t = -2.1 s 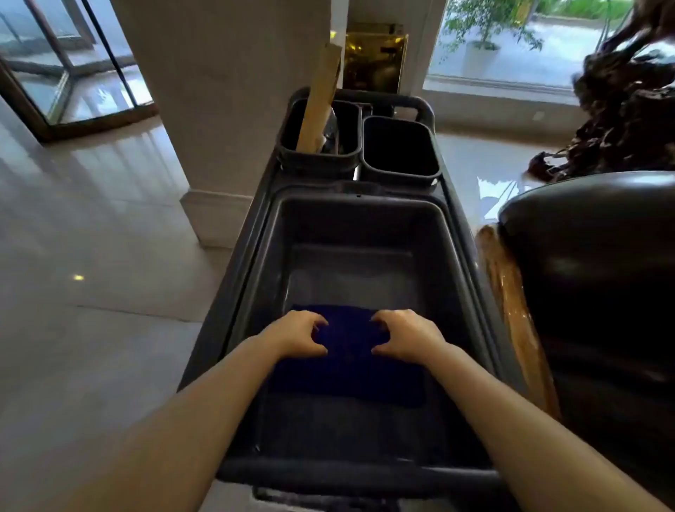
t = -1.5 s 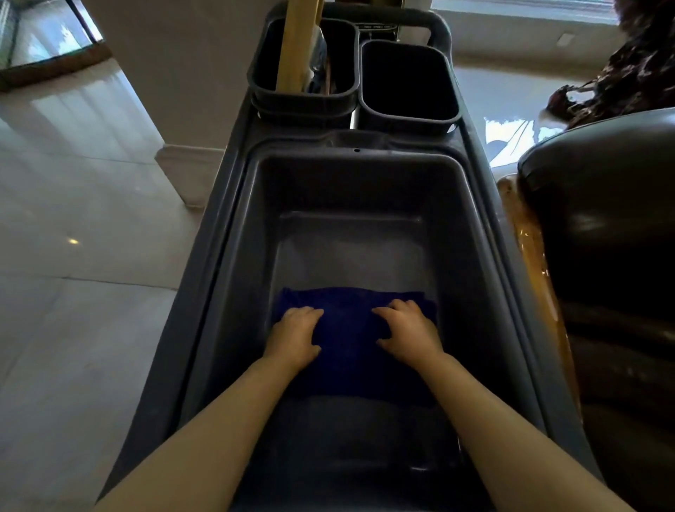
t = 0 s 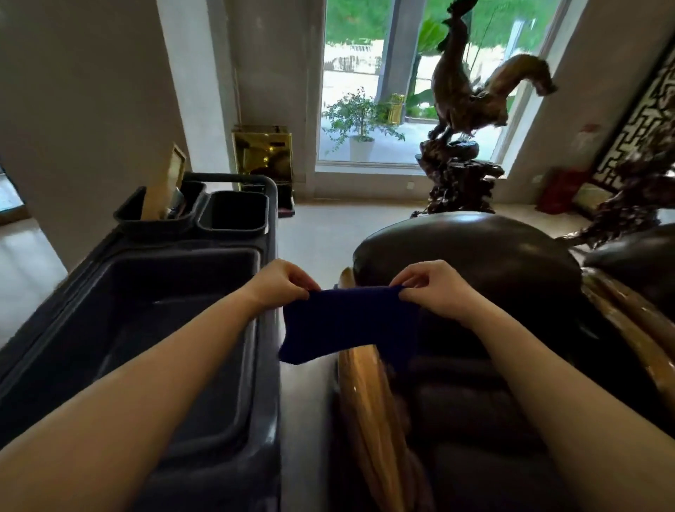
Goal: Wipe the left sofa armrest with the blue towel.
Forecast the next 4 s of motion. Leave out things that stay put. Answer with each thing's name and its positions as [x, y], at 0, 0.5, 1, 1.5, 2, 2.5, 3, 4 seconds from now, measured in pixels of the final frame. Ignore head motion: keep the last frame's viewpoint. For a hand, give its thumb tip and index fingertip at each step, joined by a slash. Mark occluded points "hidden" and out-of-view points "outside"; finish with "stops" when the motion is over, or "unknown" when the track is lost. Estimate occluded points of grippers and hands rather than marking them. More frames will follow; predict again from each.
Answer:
blue towel: [351, 320] [410, 394] [380, 381] [373, 372] [363, 348] [361, 313] [357, 304] [381, 312]
left hand: [300, 297]/[319, 293] [368, 375]/[383, 373] [353, 367]/[360, 366] [373, 378]/[368, 356] [363, 350]/[359, 333] [356, 315]/[351, 298] [355, 309]/[350, 292] [367, 308]/[370, 302]
right hand: [399, 296]/[389, 289] [446, 378]/[439, 372] [404, 369]/[400, 362] [378, 368]/[385, 347] [366, 343]/[369, 326] [364, 311]/[368, 295] [361, 305]/[363, 290] [389, 306]/[385, 302]

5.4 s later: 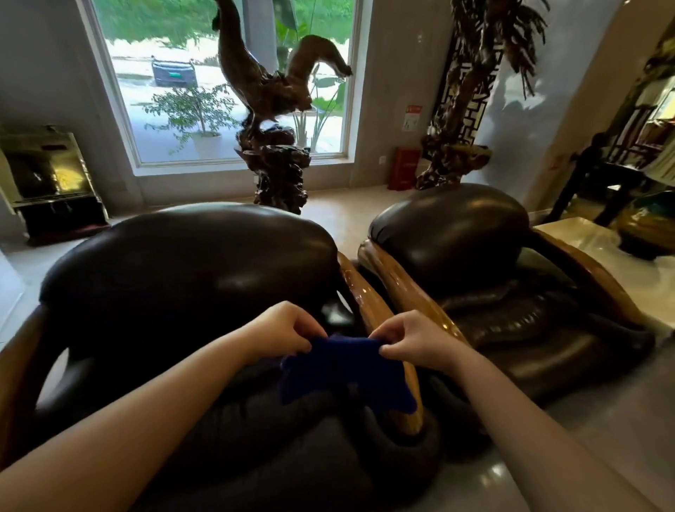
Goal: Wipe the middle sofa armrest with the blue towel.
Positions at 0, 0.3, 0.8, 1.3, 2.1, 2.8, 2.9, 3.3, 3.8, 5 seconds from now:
blue towel: [348, 366] [415, 347] [428, 292] [404, 301] [381, 321] [373, 306] [372, 302] [364, 287] [352, 275] [401, 304]
left hand: [302, 348]/[326, 341] [375, 336]/[397, 330] [406, 289]/[415, 283] [387, 300]/[393, 293] [375, 325]/[373, 315] [369, 304]/[359, 292] [368, 299]/[359, 286] [364, 291]/[355, 279] [351, 277]/[344, 262] [393, 300]/[392, 297]
right hand: [377, 352]/[365, 344] [436, 336]/[427, 329] [440, 284]/[436, 277] [411, 292]/[404, 288] [387, 315]/[385, 302] [372, 299]/[372, 288] [371, 296]/[371, 285] [366, 284]/[366, 271] [352, 273]/[348, 263] [408, 297]/[403, 295]

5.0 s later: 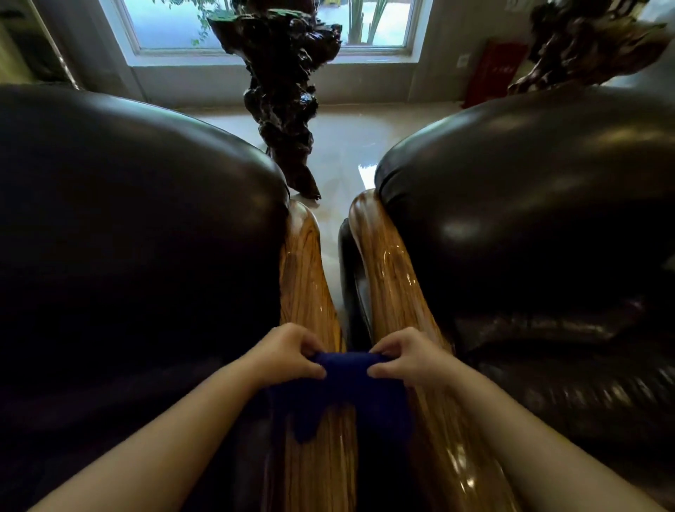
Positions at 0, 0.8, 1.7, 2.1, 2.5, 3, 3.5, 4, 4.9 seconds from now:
blue towel: [346, 385] [493, 454] [446, 405] [426, 352] [400, 291] [400, 275] [396, 261] [395, 260] [412, 300]
left hand: [326, 371]/[330, 360] [460, 448]/[459, 424] [437, 397]/[424, 360] [416, 340]/[401, 310] [393, 280]/[383, 254] [400, 291]/[393, 264] [389, 263]/[382, 241] [385, 262]/[375, 247] [401, 303]/[398, 294]
right hand: [369, 369]/[362, 356] [517, 430]/[504, 414] [447, 383]/[462, 347] [424, 334]/[440, 301] [400, 275]/[413, 247] [410, 287]/[414, 261] [408, 265]/[408, 242] [408, 263]/[408, 243] [432, 298]/[425, 289]

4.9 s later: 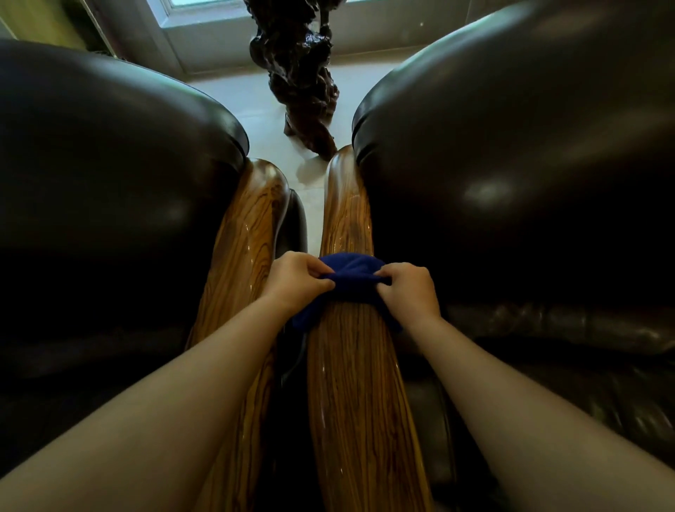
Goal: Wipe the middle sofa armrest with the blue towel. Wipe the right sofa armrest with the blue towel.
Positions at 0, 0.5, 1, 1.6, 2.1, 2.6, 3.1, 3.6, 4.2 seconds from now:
blue towel: [351, 280] [400, 307] hidden hidden hidden hidden outside outside outside
left hand: [331, 283]/[333, 272] [346, 275]/[356, 265] unknown
right hand: [378, 278]/[374, 267] [444, 278]/[434, 270] unknown

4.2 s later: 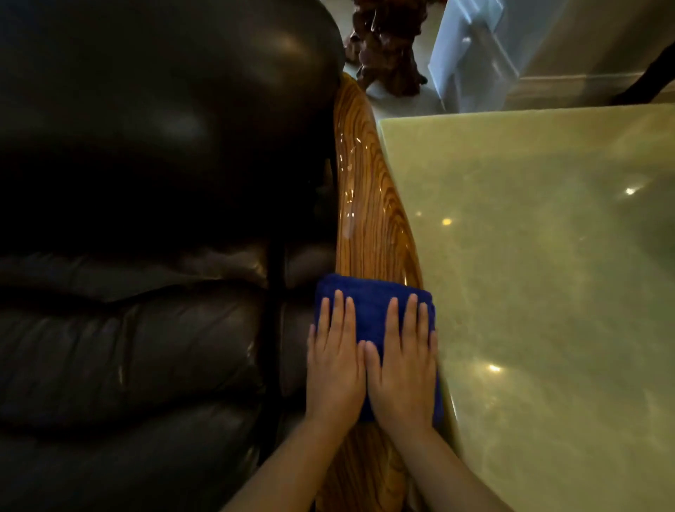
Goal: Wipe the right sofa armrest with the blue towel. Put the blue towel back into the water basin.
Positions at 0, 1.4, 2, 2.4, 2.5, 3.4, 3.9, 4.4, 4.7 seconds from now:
blue towel: [372, 343] [362, 167] [362, 141] [363, 144] [363, 148] [382, 270] outside hidden hidden
left hand: [362, 340]/[341, 297] [364, 163]/[348, 130] [358, 130]/[348, 103] [358, 142]/[350, 105] [358, 150]/[350, 110] [359, 259]/[368, 243] outside unknown
right hand: [374, 337]/[402, 297] [368, 160]/[375, 131] [366, 134]/[367, 111] [366, 138]/[367, 114] [367, 148]/[368, 120] [397, 255]/[390, 242] outside unknown

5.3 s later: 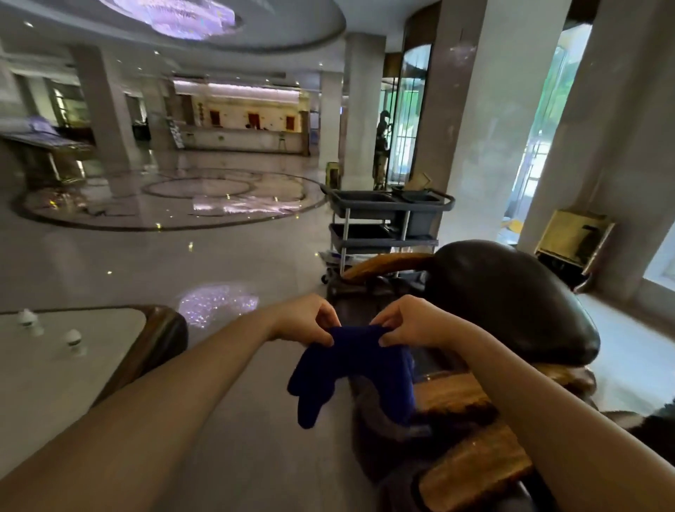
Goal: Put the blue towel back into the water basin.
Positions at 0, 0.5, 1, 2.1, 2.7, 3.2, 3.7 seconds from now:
blue towel: [353, 360] [285, 241] [262, 203] [297, 162] [334, 168] [350, 185] [348, 205]
left hand: [333, 338]/[342, 331] [273, 231]/[278, 226] [253, 194]/[258, 193] [294, 156]/[297, 157] [332, 164]/[334, 164] [350, 182]/[352, 182] [349, 201]/[352, 202]
right hand: [382, 344]/[367, 331] [299, 228]/[292, 225] [274, 196]/[269, 195] [303, 158]/[304, 158] [339, 166]/[339, 165] [353, 184]/[355, 184] [352, 205]/[354, 206]

